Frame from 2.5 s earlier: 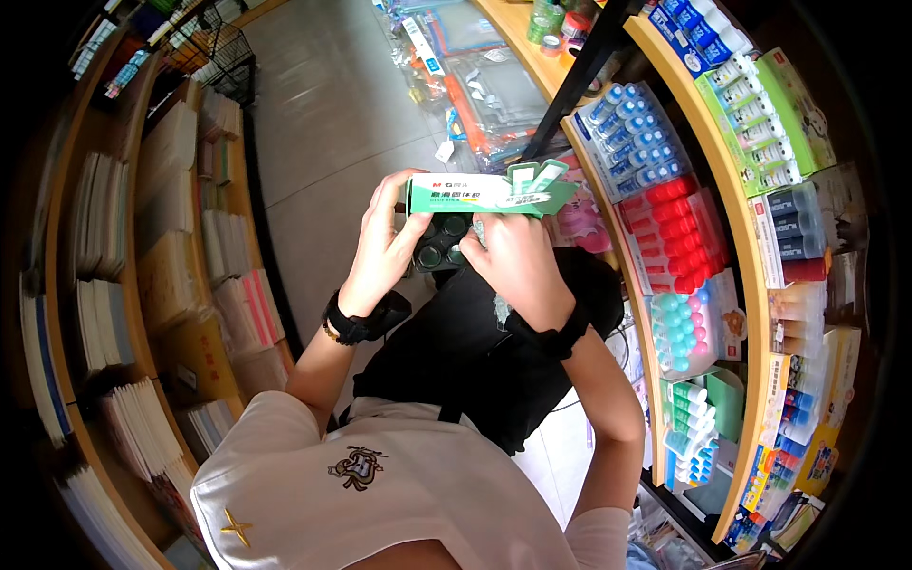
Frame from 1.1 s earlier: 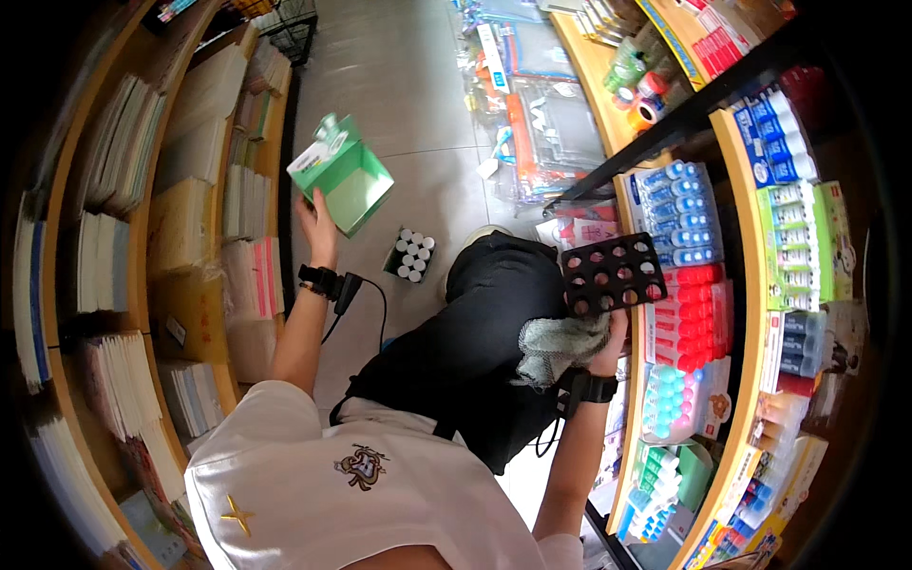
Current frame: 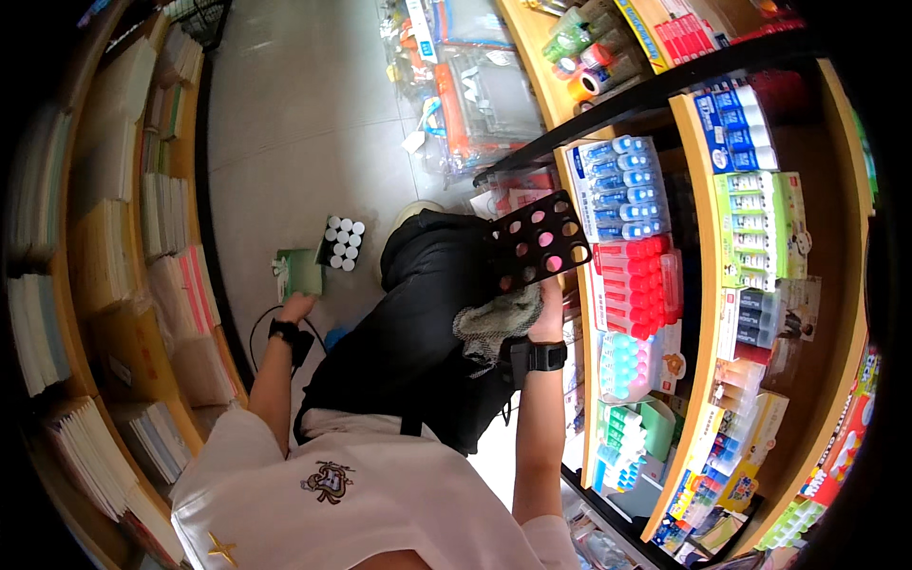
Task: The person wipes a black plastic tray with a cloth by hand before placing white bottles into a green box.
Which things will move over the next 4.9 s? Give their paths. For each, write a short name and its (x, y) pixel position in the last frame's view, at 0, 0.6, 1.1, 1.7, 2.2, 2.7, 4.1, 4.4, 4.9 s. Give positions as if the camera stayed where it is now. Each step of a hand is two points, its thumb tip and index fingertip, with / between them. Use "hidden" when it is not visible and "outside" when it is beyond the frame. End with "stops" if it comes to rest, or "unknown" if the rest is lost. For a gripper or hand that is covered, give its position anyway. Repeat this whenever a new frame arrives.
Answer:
black plastic tray with holes: (539, 239) (579, 245) (524, 206) (518, 244) (577, 253) (519, 197) (546, 234) (504, 200) (470, 178)
gray-green cloth: (496, 326) (505, 315) (587, 210) (556, 200) (604, 242) (573, 208) (565, 210) (526, 195) (480, 189)
left hand: (317, 293)/(304, 293) (590, 284)/(608, 214) (535, 167)/(549, 182) (538, 199)/(556, 212) (577, 235)/(591, 239) (500, 159)/(493, 180) (561, 204)/(556, 188) (512, 173)/(526, 175) (453, 135)/(495, 152)
right hand: (551, 258)/(527, 241) (556, 266)/(545, 253) (621, 215)/(615, 191) (549, 210)/(565, 185) (610, 240)/(611, 226) (594, 211)/(578, 189) (561, 222)/(559, 200) (526, 182)/(541, 159) (487, 204)/(476, 174)

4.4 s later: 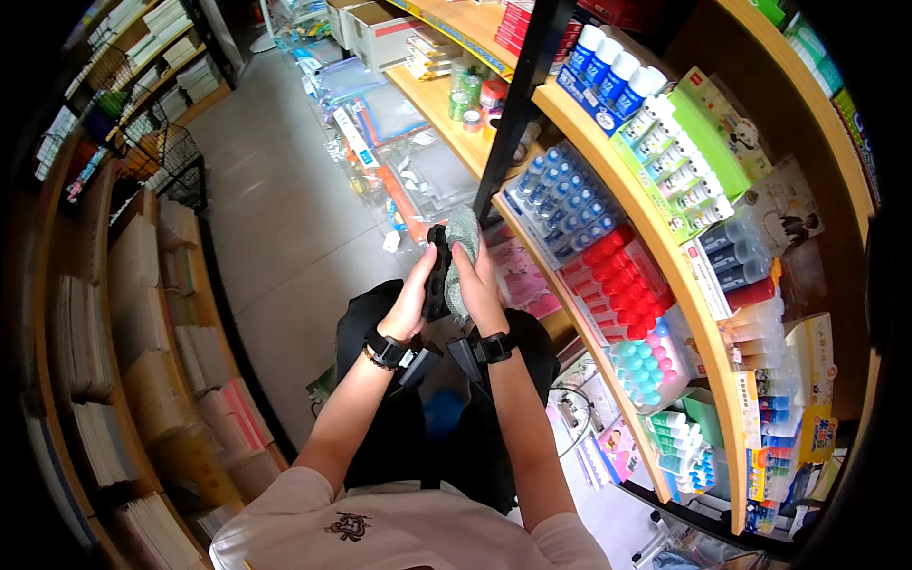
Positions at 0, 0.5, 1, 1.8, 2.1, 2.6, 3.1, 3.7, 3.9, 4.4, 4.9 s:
black plastic tray with holes: (437, 271) (400, 265) (470, 263) (369, 248) (400, 261) (467, 284) (517, 282) (438, 270) (415, 266) (467, 273) (500, 277)
gray-green cloth: (462, 256) (407, 272) (521, 301) (443, 281) (463, 250) (498, 245) (558, 270) (478, 237) (456, 237) (512, 254) (544, 262)
left hand: (429, 246)/(453, 240) (371, 237)/(412, 235) (436, 235)/(475, 223) (323, 235)/(370, 209) (350, 226)/(407, 223) (452, 258)/(481, 249) (506, 259)/(510, 238) (425, 245)/(427, 242) (400, 242)/(402, 241) (450, 248)/(451, 245) (482, 255)/(484, 254)
right hand: (454, 247)/(464, 219) (419, 281)/(398, 261) (526, 296)/(510, 284) (454, 265)/(433, 259) (484, 234)/(465, 228) (508, 250)/(494, 249) (567, 272)/(562, 259) (481, 251)/(480, 227) (462, 247)/(460, 228) (519, 259)/(512, 242) (550, 270)/(544, 256)

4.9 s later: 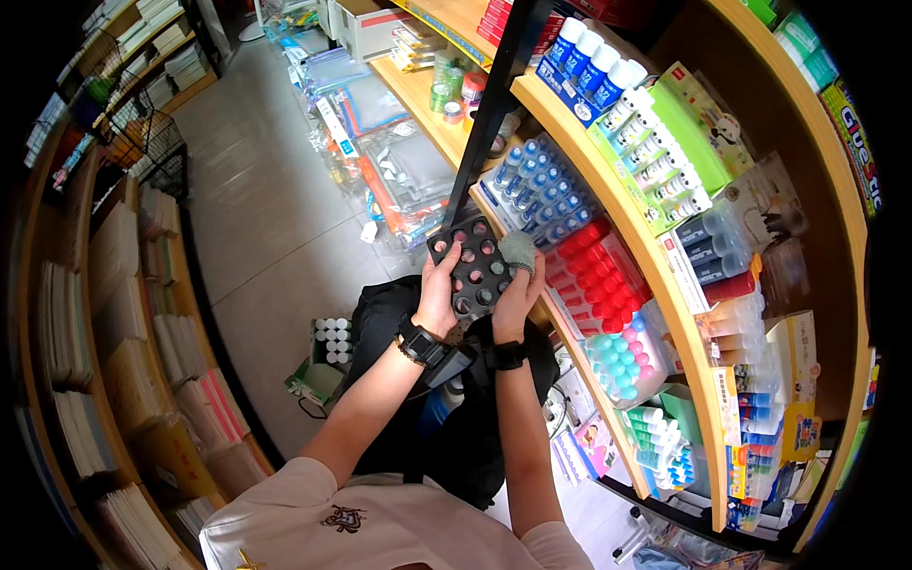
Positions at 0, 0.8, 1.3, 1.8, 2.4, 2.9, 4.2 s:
black plastic tray with holes: (473, 266) (388, 252) (467, 269) (479, 261) (393, 229) (443, 256) (381, 254)
gray-green cloth: (517, 252) (439, 234) (529, 255) (543, 249) (445, 225) (495, 230) (415, 222)
left hand: (455, 244)/(457, 243) (370, 230)/(368, 232) (449, 258)/(450, 244) (452, 248)/(450, 240) (369, 234)/(365, 228) (408, 245)/(414, 243) (361, 234)/(372, 242)
right hand: (523, 260)/(518, 246) (444, 239)/(443, 222) (533, 262)/(533, 242) (540, 260)/(548, 244) (422, 234)/(445, 216) (477, 234)/(494, 223) (422, 239)/(420, 224)

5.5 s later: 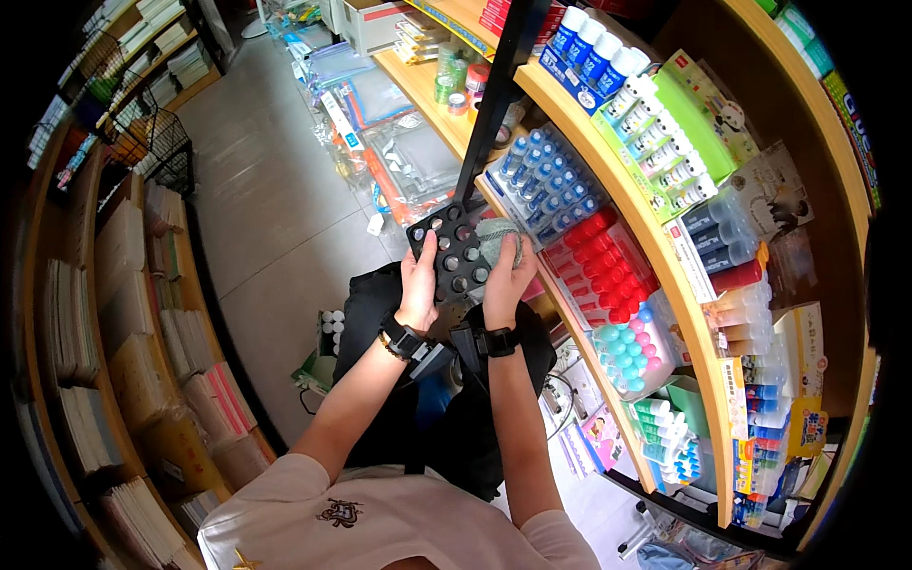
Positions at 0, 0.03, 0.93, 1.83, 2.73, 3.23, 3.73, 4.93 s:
black plastic tray with holes: (452, 252) (447, 252) (458, 252) (432, 239) (434, 227) (440, 243) (375, 243) (465, 283)
gray-green cloth: (497, 239) (492, 239) (512, 224) (480, 220) (484, 229) (468, 250) (394, 246) (470, 244)
left hand: (430, 234)/(439, 232) (424, 233)/(434, 231) (448, 257)/(446, 247) (425, 236)/(427, 231) (420, 235)/(413, 228) (446, 239)/(432, 228) (368, 236)/(404, 232) (450, 253)/(475, 259)
right hand: (511, 234)/(501, 232) (504, 233)/(495, 230) (497, 233)/(510, 218) (469, 237)/(482, 215) (471, 232)/(480, 228) (450, 276)/(461, 243) (381, 267)/(387, 244) (473, 259)/(476, 233)

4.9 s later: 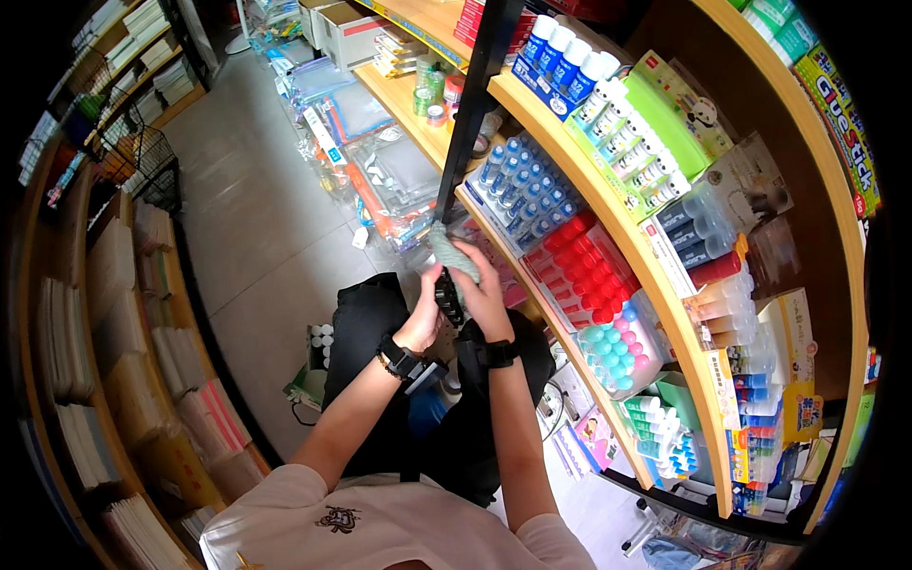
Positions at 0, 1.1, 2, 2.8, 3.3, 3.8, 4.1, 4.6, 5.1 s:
black plastic tray with holes: (449, 292) (419, 289) (432, 278) (405, 276) (424, 275) (361, 271) (348, 269) (389, 259) (371, 253)
gray-green cloth: (452, 254) (415, 257) (447, 252) (436, 251) (465, 265) (400, 257) (391, 251) (436, 275) (432, 264)
left hand: (432, 263)/(458, 268) (398, 260)/(426, 256) (439, 292)/(440, 272) (412, 272)/(420, 268) (429, 272)/(437, 267) (364, 264)/(372, 261) (347, 262)/(363, 253) (386, 246)/(401, 245) (366, 244)/(383, 238)
right hand: (455, 268)/(457, 242) (421, 268)/(412, 242) (461, 242)/(469, 225) (433, 251)/(436, 228) (462, 258)/(465, 239) (394, 253)/(399, 235) (389, 246)/(393, 230) (436, 257)/(436, 242) (429, 264)/(429, 240)

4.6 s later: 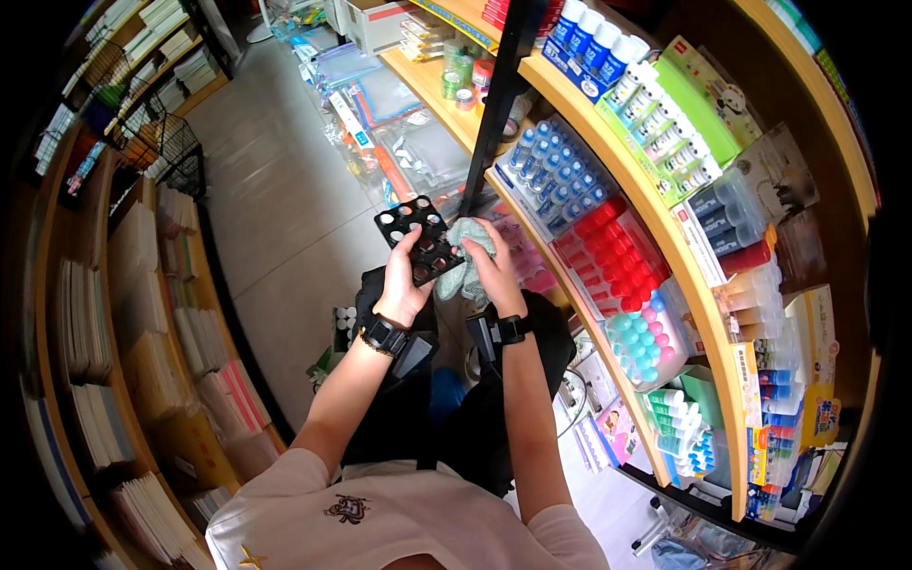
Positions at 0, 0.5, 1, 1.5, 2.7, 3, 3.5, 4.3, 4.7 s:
black plastic tray with holes: (419, 239) (401, 234) (322, 240) (341, 241) (338, 241) (368, 238) (468, 243) (412, 259) (387, 248)
gray-green cloth: (466, 256) (463, 245) (380, 253) (407, 262) (390, 269) (407, 259) (521, 251) (439, 222) (419, 219)
left hand: (416, 226)/(431, 226) (395, 224)/(413, 218) (329, 232)/(347, 218) (335, 235)/(357, 216) (363, 240)/(353, 222) (402, 253)/(366, 220) (444, 248)/(453, 234) (401, 239)/(407, 229) (373, 232)/(376, 221)
right hand: (466, 238)/(467, 223) (459, 245)/(459, 221) (377, 251)/(373, 233) (402, 265)/(395, 243) (376, 268)/(373, 236) (396, 255)/(396, 224) (518, 247)/(531, 223) (438, 233)/(441, 209) (419, 230)/(420, 209)

